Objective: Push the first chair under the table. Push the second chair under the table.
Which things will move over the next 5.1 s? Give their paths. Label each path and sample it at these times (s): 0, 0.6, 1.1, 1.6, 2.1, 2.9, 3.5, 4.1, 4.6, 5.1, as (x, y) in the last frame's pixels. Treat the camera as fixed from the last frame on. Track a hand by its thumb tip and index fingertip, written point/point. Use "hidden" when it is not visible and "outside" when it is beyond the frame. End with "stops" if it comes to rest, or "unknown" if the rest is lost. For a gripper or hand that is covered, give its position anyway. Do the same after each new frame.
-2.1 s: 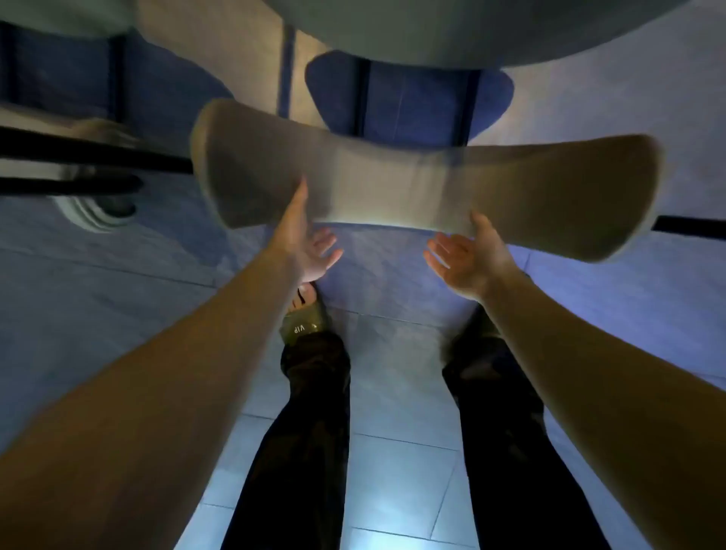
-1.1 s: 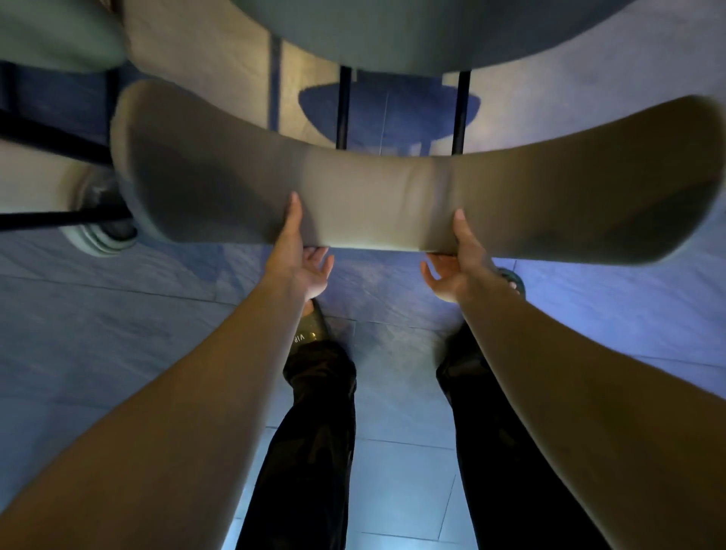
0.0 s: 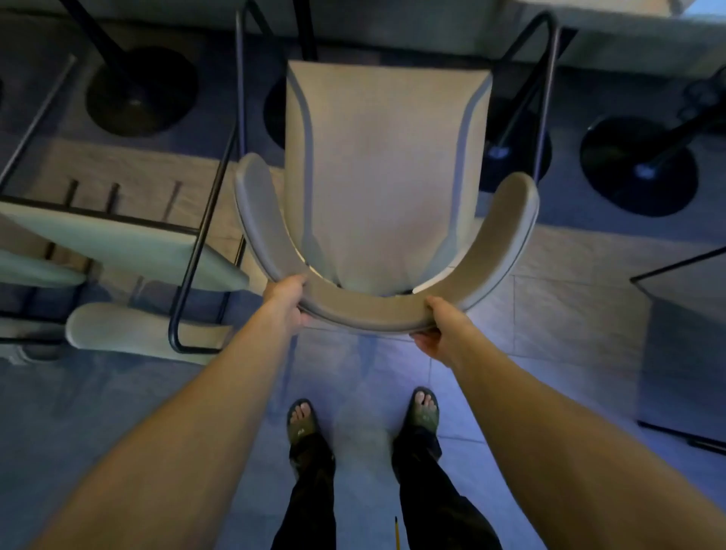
beige padded armchair with black metal frame: (386, 204) (389, 232) (390, 214) (390, 212) (395, 215) (438, 218) stops
beige padded armchair with black metal frame: (125, 255) (125, 255) (125, 255) (125, 255) (125, 255) (125, 255) (125, 255) (125, 255) (154, 328) (150, 326)
left hand: (308, 278)/(300, 281) (308, 288)/(300, 287) (321, 238)/(313, 241) (330, 216)/(322, 225) (334, 213)/(327, 229) (31, 230)/(44, 239) (54, 324)/(57, 332) (137, 342)/(141, 355) (154, 337)/(165, 345) (151, 337)/(162, 347)
right hand: (419, 299)/(422, 313) (434, 318)/(435, 330) (442, 267)/(443, 276) (444, 252)/(442, 265) (452, 253)/(445, 263) (134, 220)/(161, 222) (121, 336)/(111, 341) (188, 361)/(184, 367) (199, 351)/(192, 359) (198, 351)/(190, 359)

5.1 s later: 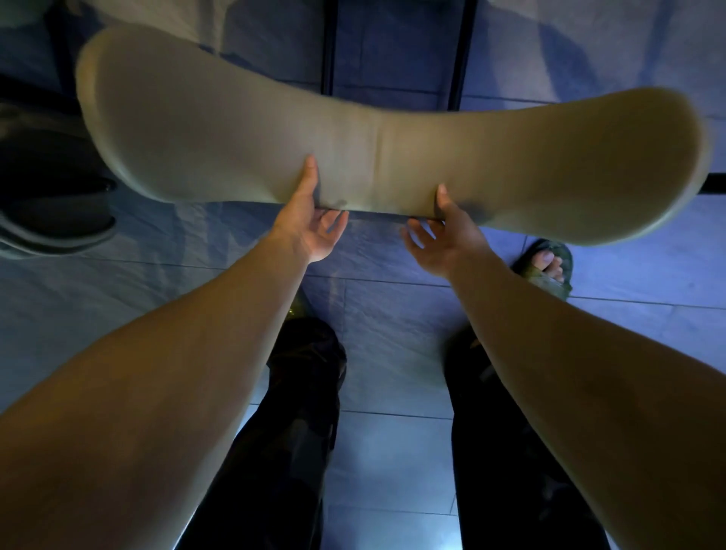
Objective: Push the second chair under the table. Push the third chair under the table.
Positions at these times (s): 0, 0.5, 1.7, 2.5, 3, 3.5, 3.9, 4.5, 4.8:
beige padded armchair with black metal frame: (391, 108) outside hidden hidden hidden hidden hidden hidden hidden
left hand: (319, 155)/(336, 180) (279, 114)/(314, 170) unknown
right hand: (435, 185)/(428, 208) (507, 179)/(482, 206) unknown

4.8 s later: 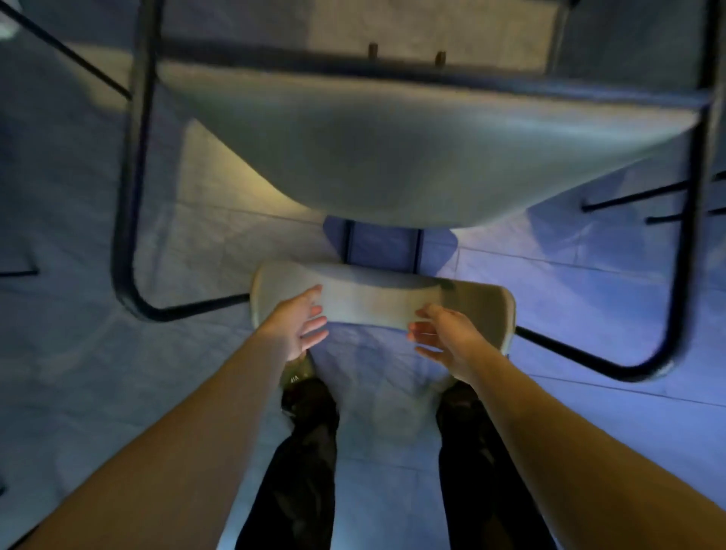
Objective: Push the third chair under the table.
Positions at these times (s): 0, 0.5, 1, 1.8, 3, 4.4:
beige padded armchair with black metal frame: (408, 170) (408, 170) (380, 268) (390, 254) hidden hidden
left hand: (321, 289)/(321, 295) (331, 299)/(331, 313) (335, 291)/(340, 303) (337, 295)/(342, 304) (267, 199)/(262, 241) outside
right hand: (426, 306)/(415, 314) (405, 319)/(401, 326) (403, 303)/(399, 314) (416, 307)/(411, 321) (568, 261)/(550, 316) outside

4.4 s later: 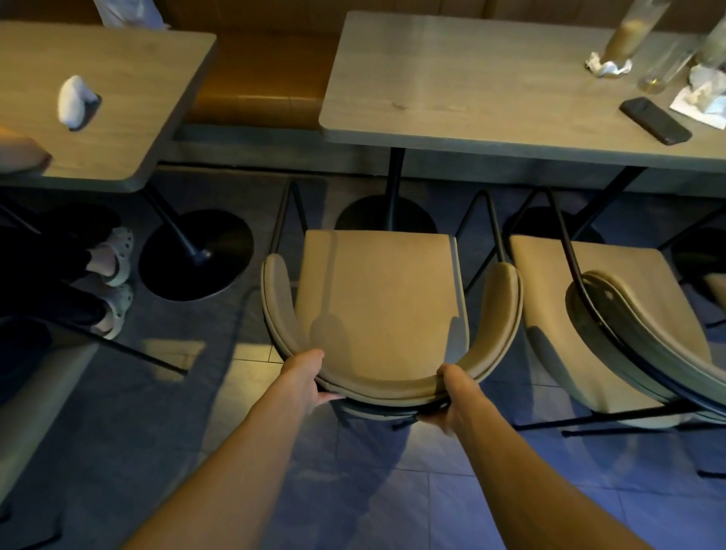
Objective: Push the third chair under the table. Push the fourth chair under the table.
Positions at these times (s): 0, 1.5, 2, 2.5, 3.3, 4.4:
beige padded armchair with black metal frame: (383, 318) (389, 268) (389, 262) (391, 262) (377, 269) (377, 269)
left hand: (327, 355)/(315, 358) (337, 281)/(327, 288) (340, 279)/(332, 285) (339, 259)/(330, 282) (667, 334)/(632, 354) (660, 312)/(672, 312)
right hand: (434, 374)/(434, 376) (429, 304)/(431, 307) (424, 295)/(423, 302) (444, 282)/(444, 316) outside outside

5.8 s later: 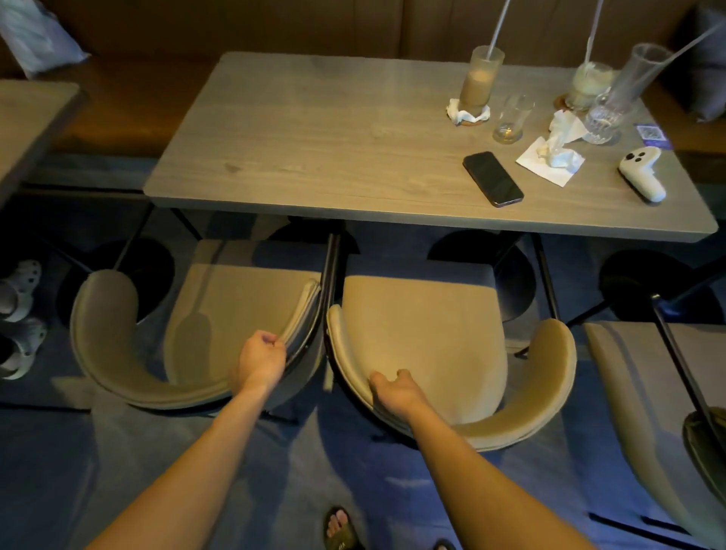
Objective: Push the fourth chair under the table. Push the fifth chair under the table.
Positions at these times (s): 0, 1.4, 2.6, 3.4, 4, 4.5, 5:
beige padded armchair with black metal frame: (429, 346) (425, 350) (428, 359) (422, 361) (417, 356) stops
beige padded armchair with black metal frame: (227, 327) (232, 339) (234, 357) (231, 345) (224, 319) stops
left hand: (278, 339)/(278, 343) (292, 360)/(290, 333) (286, 389)/(292, 353) (295, 389)/(278, 374) (610, 518)/(630, 547) outside outside
right hand: (372, 371)/(398, 374) (336, 370)/(346, 346) (333, 383)/(347, 357) (344, 387)/(356, 386) outside outside outside

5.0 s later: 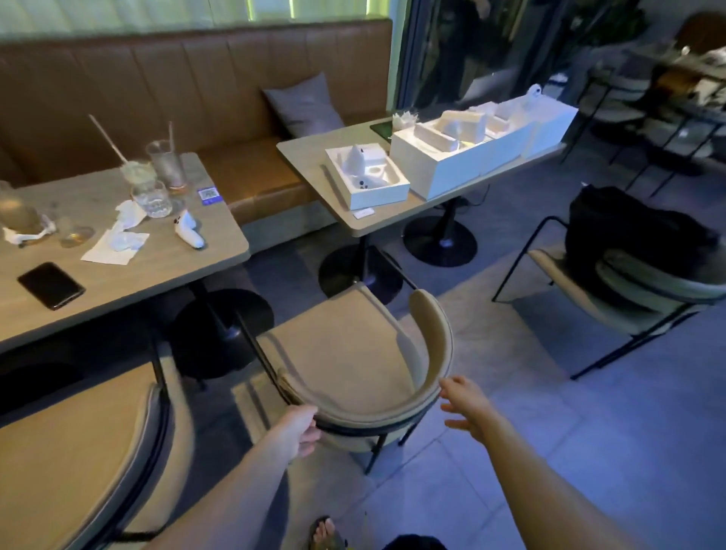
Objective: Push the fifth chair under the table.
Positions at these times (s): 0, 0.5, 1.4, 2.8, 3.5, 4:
beige padded armchair with black metal frame: (349, 363) (348, 378) (325, 384) (287, 378) (302, 375) (303, 375)
beige padded armchair with black metal frame: (79, 459) (79, 459) (79, 459) (79, 459) (78, 475) (79, 477)
left hand: (314, 412)/(314, 420) (342, 381)/(322, 400) (281, 392)/(279, 402) (192, 391)/(184, 412) (145, 421)/(144, 418) (143, 422)/(144, 419)
right hand: (439, 379)/(441, 385) (433, 338)/(445, 337) (406, 346)/(405, 339) (323, 350)/(331, 325) (202, 426)/(209, 393) (198, 430)/(209, 398)

